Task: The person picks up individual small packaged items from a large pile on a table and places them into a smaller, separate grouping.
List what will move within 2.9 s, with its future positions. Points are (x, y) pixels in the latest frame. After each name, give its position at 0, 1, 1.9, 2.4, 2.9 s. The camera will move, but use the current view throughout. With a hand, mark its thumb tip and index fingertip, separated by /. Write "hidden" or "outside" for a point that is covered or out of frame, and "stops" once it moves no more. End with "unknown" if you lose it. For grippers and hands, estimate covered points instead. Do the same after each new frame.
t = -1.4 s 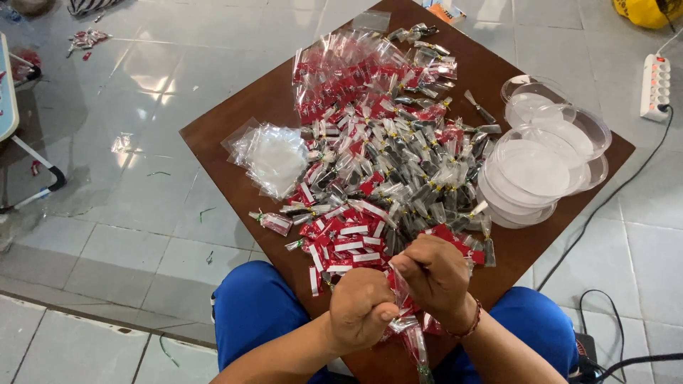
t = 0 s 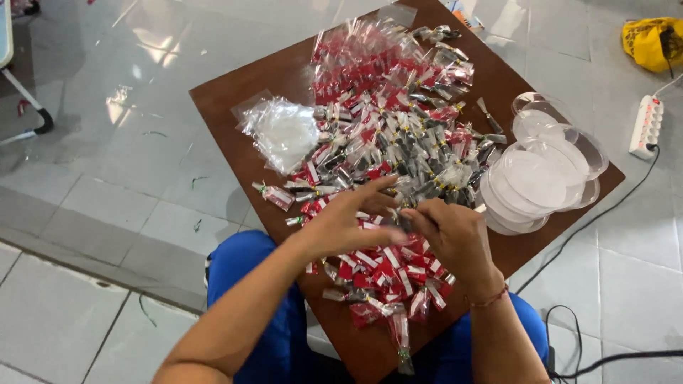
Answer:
small clear plastic bag: (403, 217) (384, 218) (383, 218) (398, 215) (398, 222)
left hand: (398, 237)/(400, 188) (381, 202)/(383, 214) (376, 199)/(372, 230) (386, 217)/(395, 211) (386, 221)/(389, 223)
right hand: (400, 211)/(415, 218) (390, 211)/(389, 224) (392, 212)/(392, 221) (411, 200)/(406, 218) (383, 225)/(386, 207)

